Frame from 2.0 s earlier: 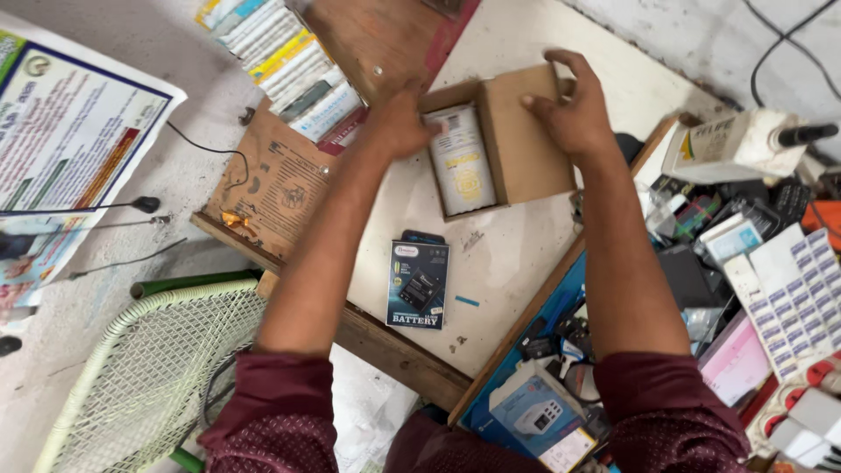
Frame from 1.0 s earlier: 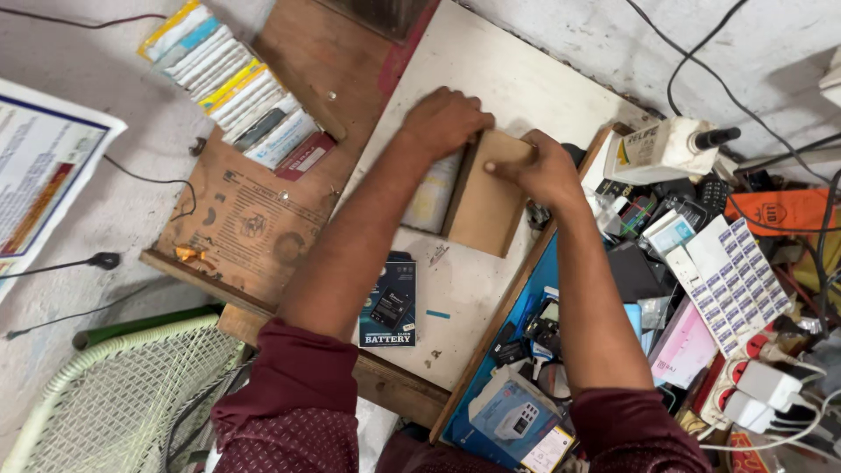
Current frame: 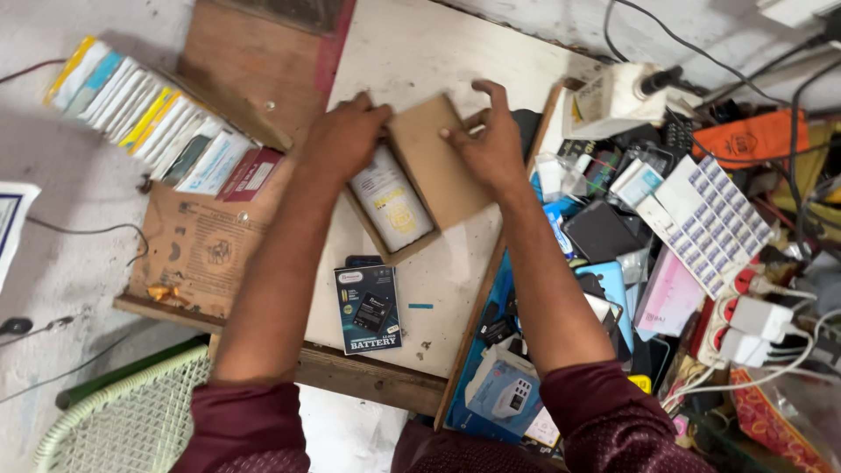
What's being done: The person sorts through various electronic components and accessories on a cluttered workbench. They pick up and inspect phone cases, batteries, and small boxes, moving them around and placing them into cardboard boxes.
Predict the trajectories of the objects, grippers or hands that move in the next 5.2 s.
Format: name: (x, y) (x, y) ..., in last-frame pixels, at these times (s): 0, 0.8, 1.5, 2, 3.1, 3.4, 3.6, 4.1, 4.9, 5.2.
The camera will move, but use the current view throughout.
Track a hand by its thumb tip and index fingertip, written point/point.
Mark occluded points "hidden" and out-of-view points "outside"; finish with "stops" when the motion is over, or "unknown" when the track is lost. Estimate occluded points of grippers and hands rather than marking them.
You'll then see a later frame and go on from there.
small Crown cardboard box: (390, 194) (397, 190) (335, 100) (228, 34) (213, 36) (218, 41) (229, 51) (235, 59) (369, 154) (370, 164)
left hand: (377, 131)/(386, 115) (360, 149)/(349, 131) (331, 221)/(287, 188) (312, 278)/(270, 259) (308, 280)/(267, 260) (308, 281)/(266, 260) (307, 282)/(265, 260) (308, 283)/(265, 261) (385, 251)/(346, 219) (436, 186)/(401, 181)
right hand: (444, 140)/(469, 99) (436, 179)/(475, 106) (362, 149)/(392, 69) (261, 85)/outside (264, 83)/outside (271, 101)/outside (283, 111)/outside (298, 10)/outside (471, 162)/(459, 164) (466, 193)/(458, 189)

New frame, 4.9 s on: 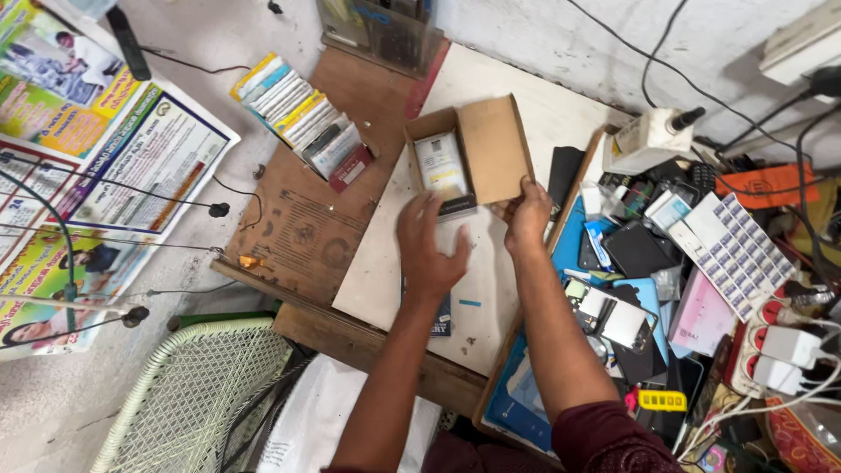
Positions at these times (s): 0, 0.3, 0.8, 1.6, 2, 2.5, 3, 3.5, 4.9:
small Crown cardboard box: (442, 164) (444, 170) (444, 177) (442, 188) (413, 180) (411, 132) (400, 77) (315, 82) (409, 104)
left hand: (458, 228)/(433, 196) (498, 189)/(467, 186) (472, 211)/(466, 203) (489, 218)/(476, 216) (455, 187)/(447, 178) (448, 115)/(435, 125) (444, 38)/(431, 60) (348, 55)/(339, 65) (426, 157)/(428, 145)
right hand: (526, 178)/(515, 179) (520, 202)/(511, 201) (491, 210)/(493, 192) (471, 202)/(457, 211) (456, 196)/(450, 192) (485, 198)/(482, 189) (482, 196)/(481, 191) (478, 195)/(479, 190) (481, 189)/(481, 184)

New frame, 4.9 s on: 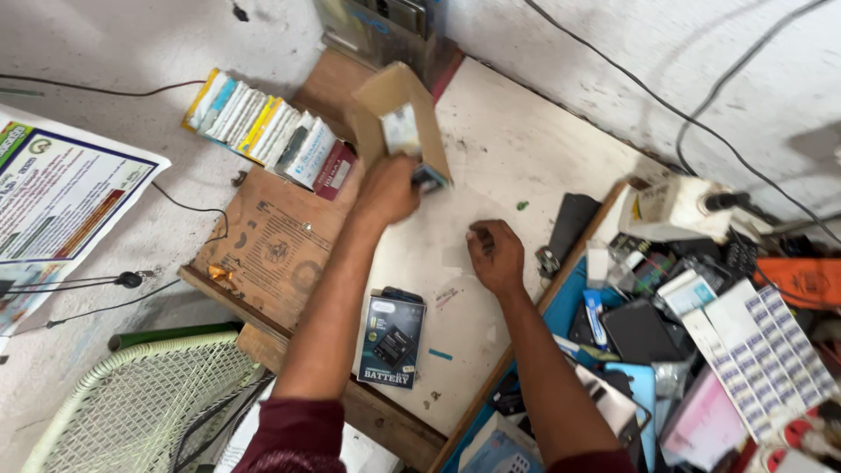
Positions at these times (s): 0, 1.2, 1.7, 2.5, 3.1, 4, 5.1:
small Crown cardboard box: (401, 129) (439, 221) (447, 219) (438, 234) (454, 212) (454, 215) (470, 280)
small thin metal blade: (447, 297) (447, 297) (447, 297) (442, 300) (438, 303) (464, 316) (460, 229)
left hand: (413, 191)/(418, 177) (409, 275)/(385, 240) (402, 251)/(391, 214) (340, 237)/(369, 217) (383, 193)/(375, 170) (408, 212)/(374, 169) (434, 265)/(432, 237)
right hand: (471, 233)/(474, 225) (466, 271)/(495, 223) (486, 208)/(505, 173) (402, 330)/(396, 317) (455, 318)/(444, 302) (466, 326)/(470, 324) (470, 236)/(464, 221)

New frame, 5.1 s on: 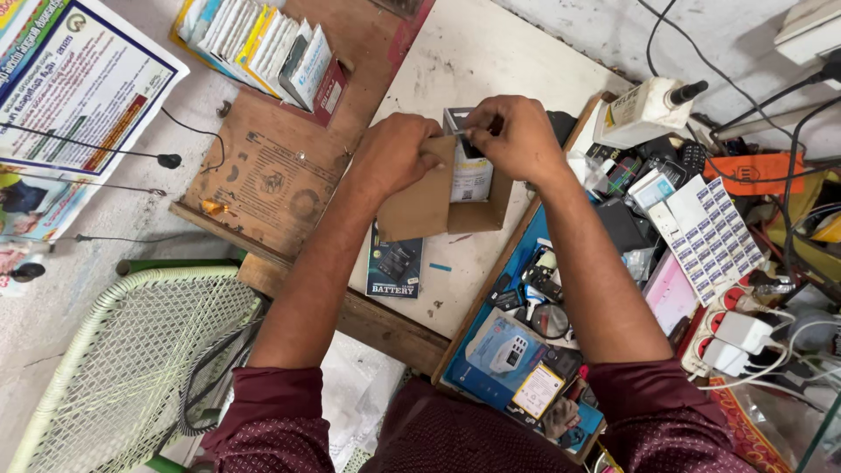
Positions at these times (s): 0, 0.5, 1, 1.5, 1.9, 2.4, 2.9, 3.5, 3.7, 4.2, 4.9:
small Crown cardboard box: (476, 173) (479, 182) (476, 184) (475, 186) (477, 184) (477, 197) (473, 227) (470, 227) (470, 230) (471, 235) (468, 238)
small thin metal blade: (460, 133) (460, 137) (463, 144) (458, 148) (457, 160) (453, 177) (447, 192) (437, 195) (440, 204) (441, 217) (436, 229)
left hand: (441, 163)/(437, 137) (445, 169)/(438, 149) (442, 171)/(436, 148) (443, 176)/(436, 154) (441, 180)/(434, 155) (433, 192)/(444, 152) (432, 203)/(445, 172) (423, 202)/(438, 176) (423, 205)/(439, 178) stops
right hand: (475, 129)/(468, 117) (470, 145)/(472, 138) (474, 147)/(473, 138) (467, 151)/(467, 147) (465, 163)/(464, 161) (462, 180)/(459, 175) (452, 193)/(452, 189) (443, 200)/(443, 197) (446, 207)/(445, 206) (447, 218)/(445, 217) (444, 230)/(442, 229)

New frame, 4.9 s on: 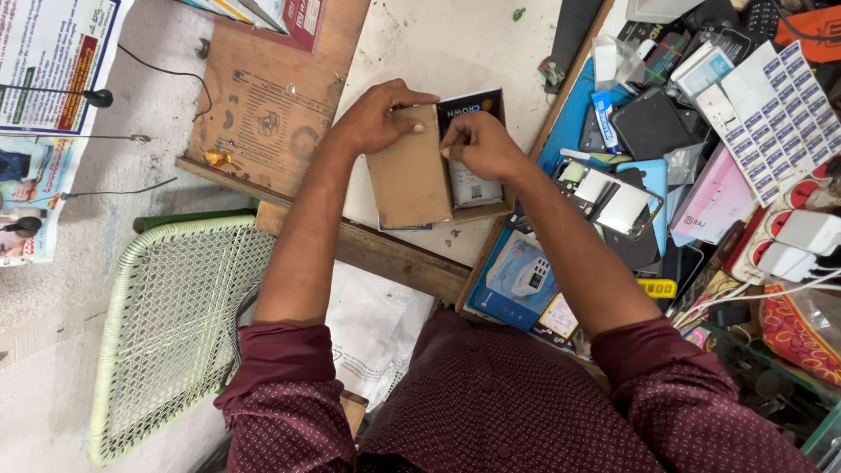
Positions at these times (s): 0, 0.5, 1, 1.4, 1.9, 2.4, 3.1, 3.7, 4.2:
brown cardboard lid piece: hidden hidden hidden hidden hidden hidden (325, 171) (259, 171) (259, 171)
small thin metal blade: (443, 152) (446, 166) (448, 182) (448, 191) (446, 205) (447, 210) (491, 190) (520, 154) hidden
left hand: (421, 131)/(439, 99) (421, 132)/(440, 101) (420, 134)/(440, 103) (419, 136)/(441, 103) (419, 137)/(441, 106) (417, 140)/(437, 107) (284, 159)/(272, 135) (359, 227)/(318, 215) (434, 192)/(426, 160)
right hand: (450, 152)/(448, 151) (451, 169)/(451, 168) (456, 181)/(454, 180) (453, 191)/(453, 190) (454, 204)/(452, 204) (455, 211)/(452, 210) (490, 192)/(492, 185) (520, 153)/(528, 146) (502, 113)/(522, 98)

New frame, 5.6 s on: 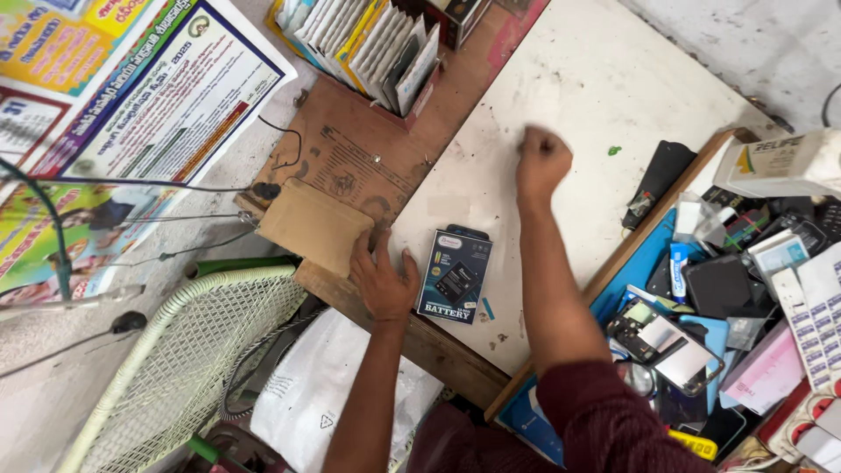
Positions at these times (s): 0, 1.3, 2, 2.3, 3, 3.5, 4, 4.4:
red box of white and yellow packets: (357, 50) (382, 17) (370, 71) (344, 117) (345, 112) (374, 118) (378, 115) (384, 115)
small thin metal blade: hidden (530, 163) (528, 166) (529, 165) (530, 167) (534, 170) (469, 178) hidden
left hand: (406, 254)/(387, 232) (426, 106)/(374, 69) (406, 153)/(372, 120) (327, 201)/(296, 175) (410, 166)/(406, 162) (360, 192)/(341, 174) (364, 188)/(339, 167) (361, 191)/(339, 176)
right hand: (533, 134)/(527, 137) (521, 177)/(525, 166) (518, 180)/(521, 167) (520, 176)/(521, 166) (525, 177)/(523, 167) (536, 180)/(531, 168) (470, 179)/(468, 171) (430, 180)/(423, 171)

